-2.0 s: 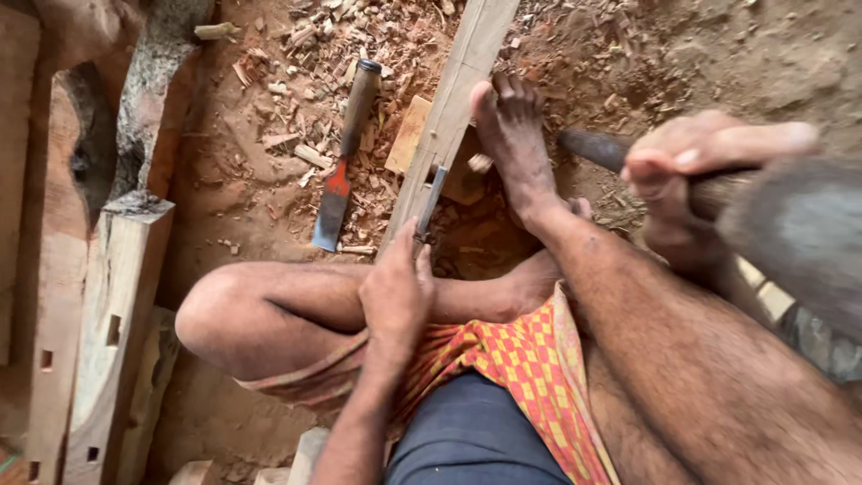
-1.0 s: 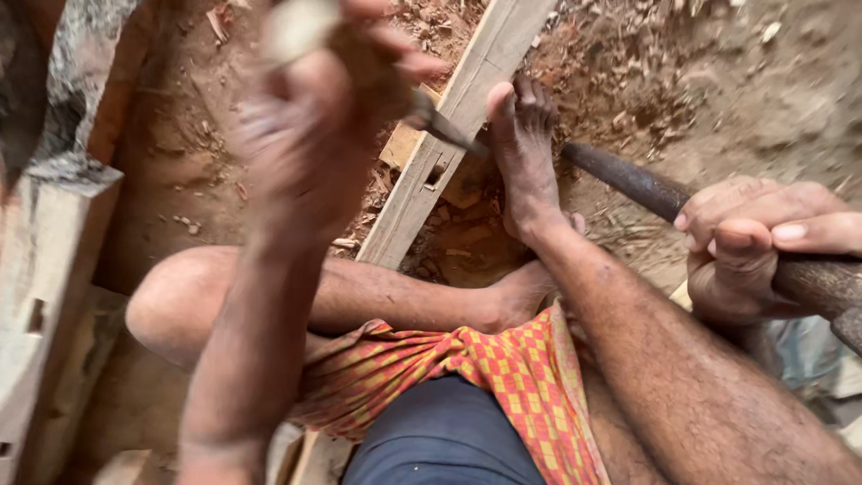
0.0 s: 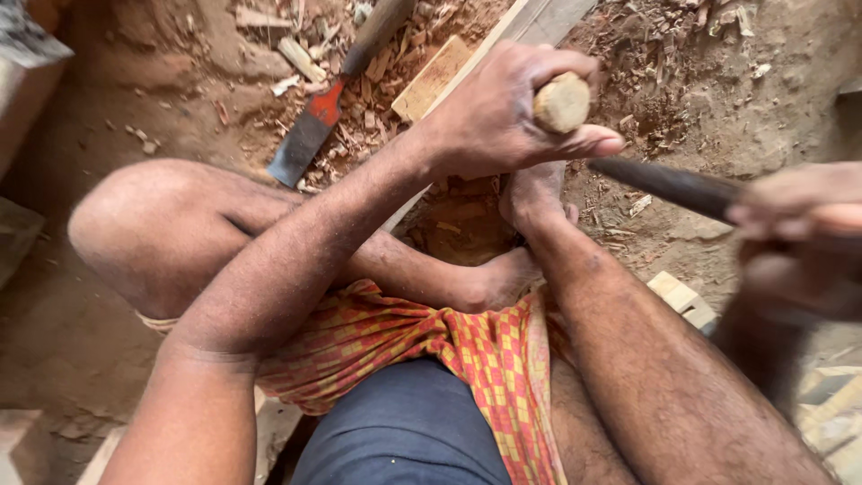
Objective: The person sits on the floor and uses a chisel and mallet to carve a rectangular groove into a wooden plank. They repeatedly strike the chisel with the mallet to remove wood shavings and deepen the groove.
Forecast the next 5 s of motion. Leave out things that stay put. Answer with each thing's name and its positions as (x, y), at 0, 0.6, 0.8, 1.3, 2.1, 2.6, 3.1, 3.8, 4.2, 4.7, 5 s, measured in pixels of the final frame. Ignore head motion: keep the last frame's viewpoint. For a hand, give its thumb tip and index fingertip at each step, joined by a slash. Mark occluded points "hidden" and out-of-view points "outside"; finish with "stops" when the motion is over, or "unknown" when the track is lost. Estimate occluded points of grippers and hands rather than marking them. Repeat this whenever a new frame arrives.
narrow chisel with wooden handle: (559, 105) (532, 104) (501, 146) (561, 43) (547, 17) (515, 46) (575, 67) (564, 99) (567, 65) (504, 115) (529, 61)
steel-headed adze with dark wooden handle: (768, 216) (791, 227) (666, 110) outside outside (822, 211) (828, 227) (709, 128) (843, 178) (686, 229) (675, 204)
left hand: (612, 157)/(569, 114) (565, 147)/(560, 118) (553, 131)/(545, 113) (592, 46)/(579, 51) (584, 13)/(562, 25) (590, 92)/(561, 66) (634, 107)/(585, 85) (612, 121)/(590, 96) (600, 103)/(587, 74) (546, 111)/(528, 85) (559, 60)/(543, 68)
right hand: (579, 137)/(556, 122) (726, 213)/(763, 175) (592, 167)/(616, 144) (806, 128)/(846, 141) (775, 124)/(794, 126) (541, 91)/(524, 88) (533, 96)/(518, 91) (532, 109)/(524, 94) (571, 107)/(565, 77) (519, 82)/(517, 53) (514, 91)/(517, 49)

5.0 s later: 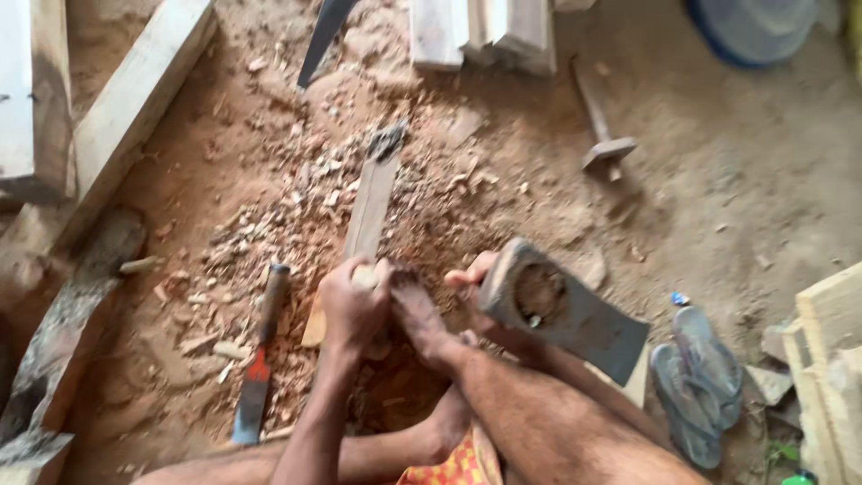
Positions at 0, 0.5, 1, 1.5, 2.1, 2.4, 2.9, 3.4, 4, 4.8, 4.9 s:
narrow chisel with wooden handle: (365, 279) (362, 298) (380, 242) (367, 293) (389, 246) (370, 248) (366, 263) (388, 254) (393, 243) (395, 261) (397, 261)
steel-headed adze with dark wooden handle: (532, 296) (528, 306) (543, 266) (562, 287) (570, 297) (580, 307) (591, 293) (599, 293) (591, 283) (589, 206) (555, 177)
left hand: (381, 269)/(378, 277) (391, 269)/(387, 276) (384, 248)/(388, 264) (384, 250)/(383, 261) (387, 233)/(395, 247) (403, 244)/(385, 253) (409, 269)/(386, 254) (419, 261)/(397, 243) (423, 258)/(405, 248) (428, 277)/(409, 279) (426, 272)/(412, 271)
right hand: (381, 291)/(367, 268) (393, 290)/(389, 266) (474, 268)/(487, 264) (399, 279)/(387, 269) (517, 285)/(516, 267) (412, 277)/(393, 273) (381, 295)/(383, 277) (382, 295)/(390, 284) (379, 294)/(383, 284) (391, 314)/(392, 299) (387, 317)/(388, 301)

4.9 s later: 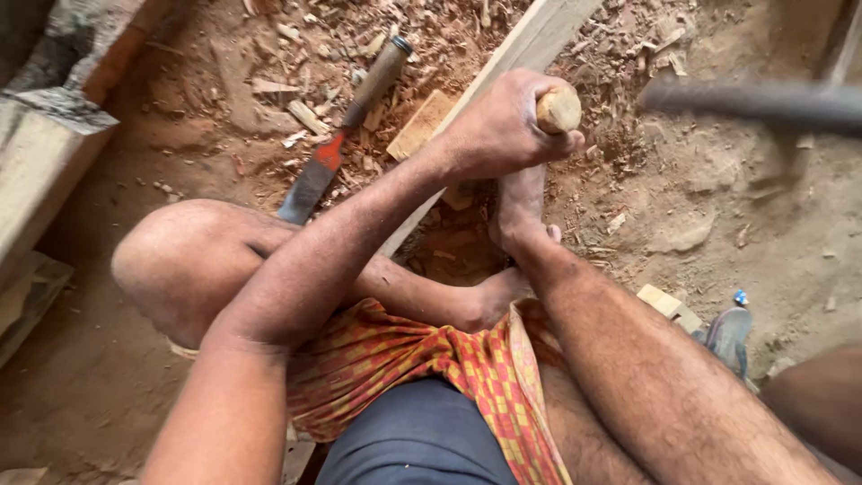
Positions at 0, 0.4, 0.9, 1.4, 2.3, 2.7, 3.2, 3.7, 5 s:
narrow chisel with wooden handle: (556, 110) (530, 131) hidden hidden (496, 165) (510, 141) (519, 88) hidden (581, 124)
steel-headed adze with dark wooden handle: (801, 108) (789, 206) (602, 157) (570, 157) (724, 224) (701, 231) (688, 230) (706, 238) (738, 247)
left hand: (584, 142)/(564, 132) (557, 155)/(542, 140) (560, 143)/(569, 116) (542, 148)/(554, 125) (559, 134)/(535, 126) (542, 95)/(546, 78) (527, 82)/(527, 64) (554, 48)/(559, 8) (612, 143)/(594, 107)
right hand: (479, 171)/(483, 154) (516, 191)/(522, 163) (565, 192)/(577, 158) (561, 178)/(560, 165) (633, 182)/(668, 185) (503, 139)/(491, 118) (496, 144)/(485, 119) (496, 143)/(481, 112) (478, 178)/(488, 152)

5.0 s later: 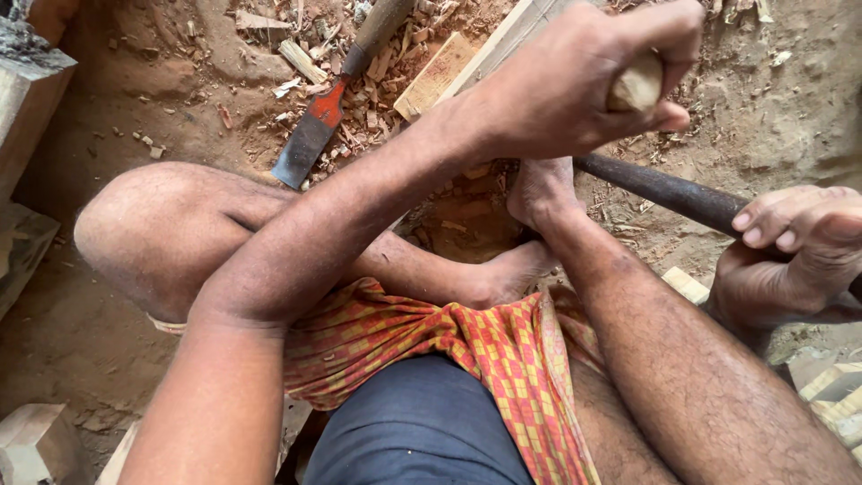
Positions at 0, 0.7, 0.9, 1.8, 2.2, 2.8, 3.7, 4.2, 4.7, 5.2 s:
narrow chisel with wooden handle: (633, 84) (612, 68) (603, 81) (552, 93) hidden hidden (480, 148) (563, 26) (554, 46) (623, 45)
steel-headed adze with dark wooden handle: (795, 240) (819, 203) (810, 124) (801, 234) (639, 108) (730, 193) (776, 222) (782, 236) (808, 244) (807, 245)
left hand: (670, 111)/(654, 62) (659, 117)/(609, 88) (639, 129)/(633, 86) (581, 146)/(581, 107) (561, 144)/(583, 80) (609, 81)/(590, 83) (545, 159)/(521, 167) (612, 18)/(588, 1) (622, 87)/(584, 54) (662, 78)/(649, 28)
right hand: (499, 136)/(514, 105) (525, 103)/(529, 100) (521, 107)/(525, 100) (529, 103)/(524, 89) (579, 160)/(587, 143) (603, 124)/(585, 109) (547, 61)/(531, 42) (544, 78)/(517, 54) (510, 121)/(522, 75) (520, 168)/(517, 114)

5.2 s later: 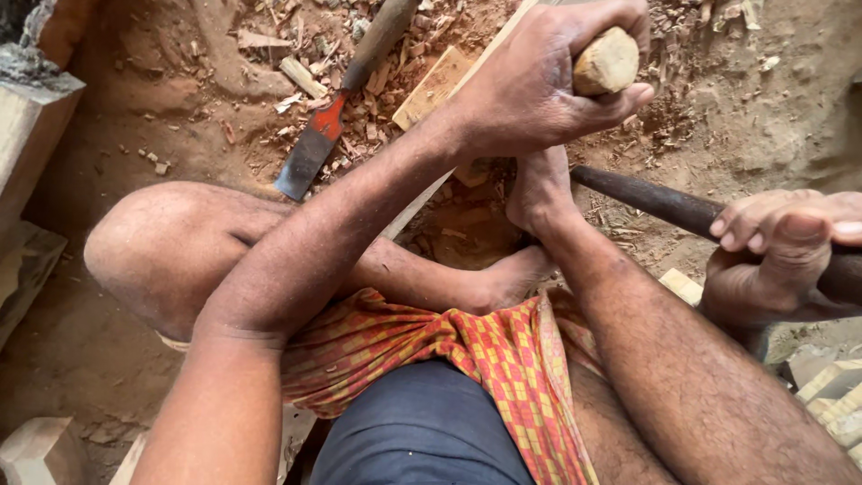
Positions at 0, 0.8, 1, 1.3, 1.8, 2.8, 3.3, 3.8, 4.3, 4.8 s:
narrow chisel with wooden handle: (605, 63) (609, 78) (597, 48) (577, 69) (551, 98) (542, 80) (551, 65) (518, 115) (558, 12) (547, 50)
steel-headed adze with dark wooden handle: (795, 249) (796, 214) (810, 176) (690, 118) (853, 181) (791, 211) (765, 178) (794, 182) (798, 176) (854, 168)
left hand: (643, 95)/(628, 47) (650, 95)/(627, 56) (638, 91)/(608, 63) (614, 124)/(616, 82) (577, 132)/(579, 99) (527, 104)/(545, 62) (569, 49)/(573, 54) (573, 33)/(582, 19) outside (578, 24)/outside
right hand: (513, 178)/(509, 124) (491, 127)/(508, 100) (494, 134)/(510, 111) (528, 147)/(556, 90) (553, 88)/(534, 70) (673, 158)/(725, 158) (715, 128)/(728, 147) (746, 109)/(777, 122) (698, 133)/(746, 136) (703, 104)/(748, 102)

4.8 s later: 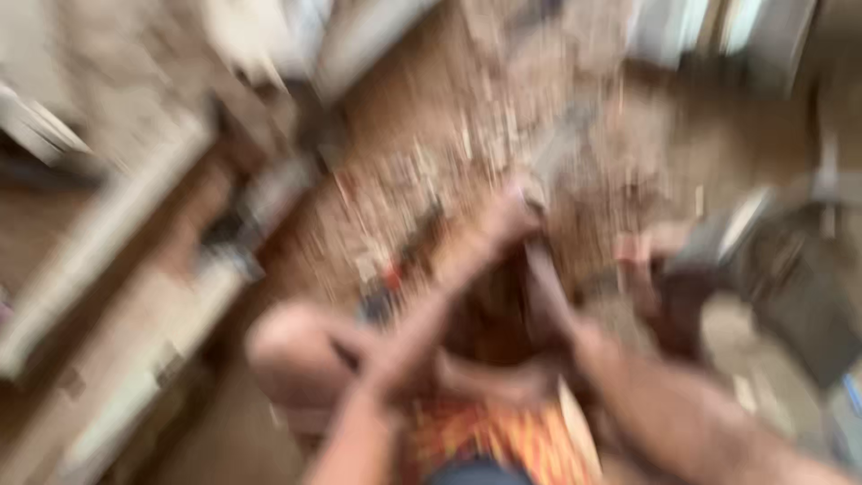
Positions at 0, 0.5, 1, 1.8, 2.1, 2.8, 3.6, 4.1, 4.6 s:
narrow chisel with wooden handle: (518, 231) (501, 261) (535, 233) (572, 223) (562, 232) (567, 231) (543, 247) (528, 257) (469, 303)
steel-headed adze with dark wooden handle: (754, 269) (717, 325) (778, 352) (773, 332) (791, 297) (828, 294) (618, 273) (647, 295) (758, 305)
left hand: (544, 214)/(535, 199) (524, 264)/(519, 239) (579, 249)/(550, 236) (591, 239)/(574, 228) (580, 255)/(569, 236) (575, 255)/(571, 245) (557, 267)/(567, 238) (558, 270)/(561, 253) (496, 317)/(474, 334)
right hand: (632, 246)/(658, 240) (683, 299)/(696, 293) (537, 290)/(531, 282) (530, 285)/(529, 271) (533, 285)/(532, 273) (542, 277)/(536, 269) (575, 277)/(566, 260) (594, 285)/(601, 269) (511, 242)/(525, 235)

